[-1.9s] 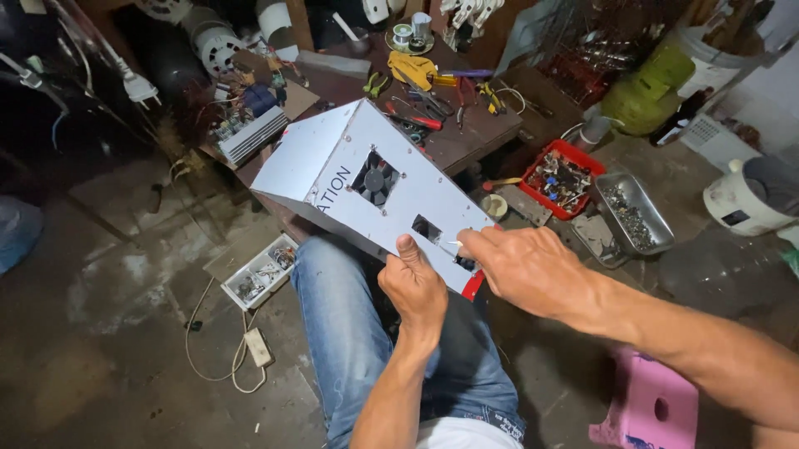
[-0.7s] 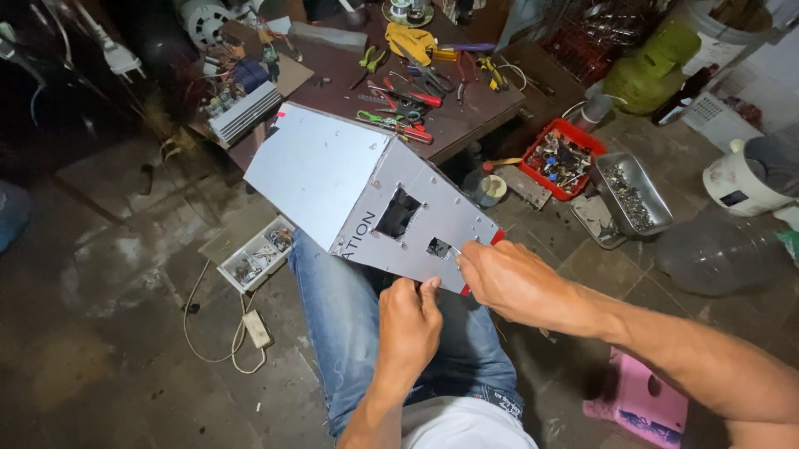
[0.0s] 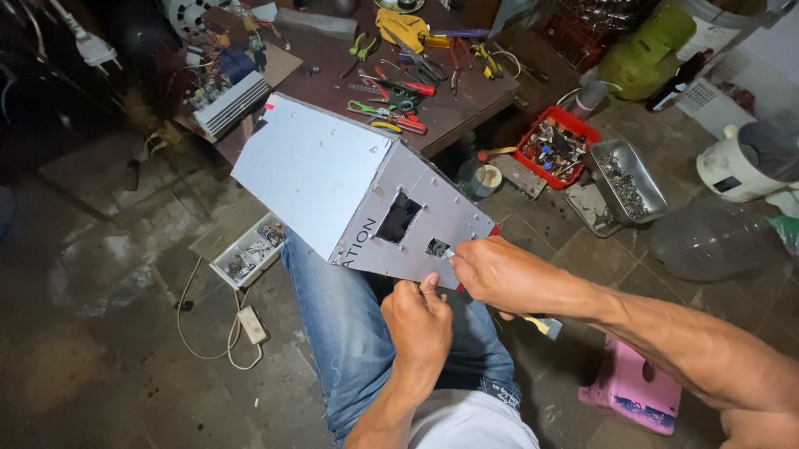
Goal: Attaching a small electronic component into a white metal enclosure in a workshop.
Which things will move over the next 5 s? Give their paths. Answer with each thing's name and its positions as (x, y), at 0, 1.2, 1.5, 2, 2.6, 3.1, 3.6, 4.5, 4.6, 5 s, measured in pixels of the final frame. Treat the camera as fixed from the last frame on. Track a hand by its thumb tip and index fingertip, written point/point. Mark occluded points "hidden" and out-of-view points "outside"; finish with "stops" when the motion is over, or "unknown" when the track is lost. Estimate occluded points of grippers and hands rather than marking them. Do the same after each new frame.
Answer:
white metal enclosure with fans: (360, 193) (363, 188) (361, 188) (358, 174) (359, 175) (361, 176) (358, 163) (356, 142) stops
yellow utility knife: (509, 297) (491, 267) (493, 263) (496, 257) (502, 234) (515, 233) (511, 230) (485, 212) stops
left hand: (429, 278)/(429, 300) (426, 266)/(420, 286) (433, 260)/(434, 281) (426, 252)/(422, 248) (458, 234)/(434, 244) (454, 233)/(443, 242) (446, 226)/(430, 223) (440, 217)/(431, 216) (441, 217)/(431, 215) (444, 216)/(434, 233)
right hand: (452, 260)/(477, 284) (475, 261)/(480, 273) (465, 262)/(469, 263) (479, 256)/(456, 233) (479, 236)/(480, 235) (476, 236)/(484, 240) (477, 226)/(462, 194) (499, 210)/(477, 197) (494, 207)/(479, 203) (486, 199)/(484, 200)

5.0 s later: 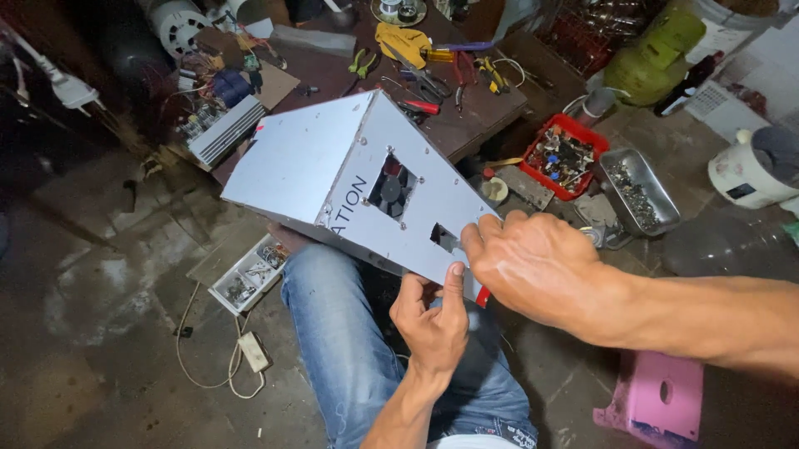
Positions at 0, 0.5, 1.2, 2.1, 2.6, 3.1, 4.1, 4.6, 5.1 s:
white metal enclosure with fans: (356, 190) (360, 188) (359, 190) (364, 201) (363, 202) (366, 198) (367, 199) (368, 199) (366, 228)
yellow utility knife: (499, 256) (503, 251) (509, 250) (528, 320) (534, 309) (511, 279) (514, 262) (547, 252) (525, 308)
left hand: (455, 270)/(444, 286) (452, 263)/(444, 282) (454, 267)/(451, 284) (450, 287)/(447, 310) (451, 288)/(448, 312) (450, 284)/(448, 305) (458, 271)/(457, 286) (458, 267)/(459, 270) (392, 297)/(412, 321)
right hand: (500, 246)/(498, 247) (489, 255)/(502, 250) (495, 248)/(502, 249) (474, 270)/(498, 297) (472, 274)/(498, 298) (477, 276)/(507, 277) (497, 258)/(490, 262) (520, 223)/(517, 233) (518, 245)/(506, 286)

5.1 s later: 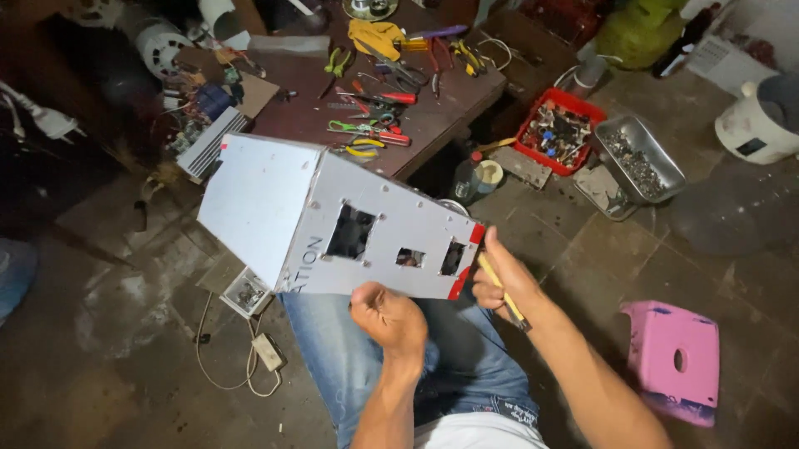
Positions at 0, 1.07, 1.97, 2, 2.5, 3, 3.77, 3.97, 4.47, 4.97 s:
white metal enclosure with fans: (337, 224) (276, 207) (255, 72) (258, 77) (231, 85) (169, 115) (179, 120) (198, 150) (209, 134) (203, 111)
yellow utility knife: (499, 287) (537, 205) (441, 177) (439, 175) (413, 157) (387, 213) (386, 202) (363, 155) hidden hidden
small black electronic component: (381, 112) (381, 112) (381, 112) (381, 112) (381, 112) (381, 112) (381, 112) (381, 112) (391, 84) (354, 36)
left hand: (369, 288)/(392, 309) (241, 279)/(222, 240) (82, 70)/(107, 50) (85, 65)/(109, 48) (104, 81)/(71, 63) (186, 178)/(181, 181) (167, 187)/(196, 230) (177, 203)/(211, 234) (158, 158)/(198, 188) (153, 124)/(196, 162)
right hand: (487, 226)/(480, 268) (495, 219)/(522, 188) (406, 89)/(410, 144) (402, 88)/(408, 143) (377, 84)/(384, 133) (367, 146)/(339, 174) (371, 190)/(365, 184) (339, 152)/(345, 144) (369, 99)/(375, 90) (328, 30)/(335, 35)

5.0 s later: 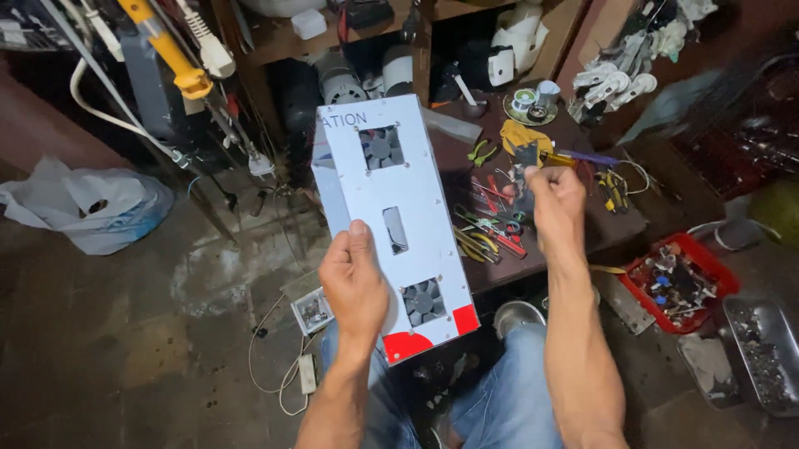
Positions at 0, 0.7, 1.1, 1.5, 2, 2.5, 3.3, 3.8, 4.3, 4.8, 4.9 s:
white metal enclosure with fans: (393, 227) (364, 237) (359, 240) (356, 244) (349, 249) (349, 251) (341, 249) (342, 247) (347, 245) (361, 236) (361, 237)
small black electronic component: (527, 168) (408, 241) (432, 246) (427, 248) (412, 254) (412, 255) (417, 240) (425, 237) (429, 239) (427, 234) (433, 234)
left hand: (352, 227)/(369, 265) (367, 271)/(391, 304) (373, 274)/(397, 303) (374, 278)/(399, 303) (370, 284)/(397, 309) (372, 282)/(399, 307) (379, 270)/(406, 294) (392, 267)/(415, 290) (393, 266)/(417, 289) (395, 260)/(420, 284) (399, 260)/(423, 285)
right hand: (515, 173)/(517, 177) (401, 271)/(422, 255) (431, 269)/(449, 255) (423, 274)/(444, 256) (404, 286)/(430, 258) (402, 283)/(427, 257) (418, 264)/(430, 249) (420, 262)/(434, 245) (432, 256)/(438, 244) (430, 262)/(439, 236) (432, 269)/(444, 237)

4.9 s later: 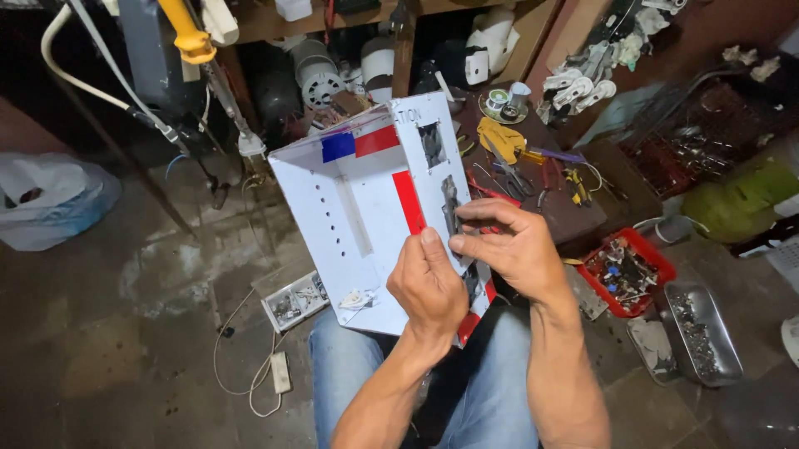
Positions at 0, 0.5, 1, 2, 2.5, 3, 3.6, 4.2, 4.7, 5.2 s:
white metal enclosure with fans: (381, 212) (377, 218) (377, 221) (387, 216) (404, 235) (394, 237) (384, 231) (403, 231) (427, 220) (430, 226)
yellow utility knife: hidden hidden hidden hidden hidden hidden hidden (477, 235) (515, 218) (482, 280)
small black electronic component: (452, 210) (445, 217) (442, 222) (472, 219) (555, 188) (503, 186) (500, 193) stops
left hand: (422, 234)/(441, 259) (432, 239)/(447, 263) (436, 246)/(453, 269) (439, 249)/(456, 273) (373, 262)/(378, 307) (338, 257)/(362, 291) (335, 251)/(351, 282) (355, 235)/(370, 268) (381, 235)/(392, 270) (405, 241)/(410, 275)
right hand: (449, 244)/(458, 214) (457, 252)/(467, 221) (460, 254)/(474, 224) (461, 259)/(480, 228) (534, 193)/(537, 191) (493, 198)/(506, 191) (484, 216)/(484, 208) (463, 230)/(462, 220) (520, 218)/(516, 200) (474, 281)/(464, 262)

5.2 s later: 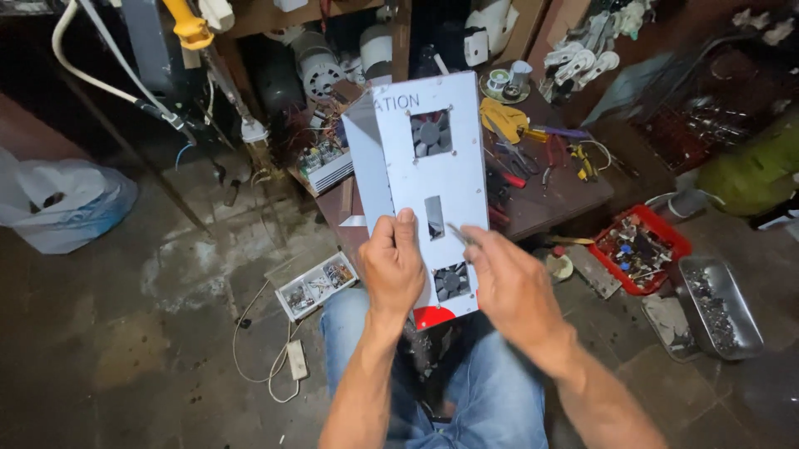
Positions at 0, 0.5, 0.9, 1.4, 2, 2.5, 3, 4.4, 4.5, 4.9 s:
white metal enclosure with fans: (424, 200) (425, 196) (430, 202) (428, 204) (426, 197) (427, 192) (423, 187) (418, 186) stops
yellow utility knife: (477, 249) (495, 269) (495, 279) (492, 281) (493, 275) (493, 270) (490, 262) (504, 253) (504, 256) (493, 245)
left hand: (400, 215)/(408, 249) (456, 265)/(429, 265) (470, 270)/(458, 272) (471, 271)/(463, 272) (468, 264)/(461, 272) (465, 261)/(455, 270) (467, 247)/(458, 263) (438, 250)/(443, 273) (437, 249)/(439, 276) (418, 247)/(434, 275)
right hand: (470, 251)/(459, 233) (486, 274)/(483, 241) (492, 284)/(482, 253) (493, 280)/(483, 252) (488, 274)/(481, 248) (486, 266)/(483, 242) (489, 268)/(475, 238) (487, 254)/(472, 226) (484, 256)/(471, 224) (486, 249)/(470, 225)

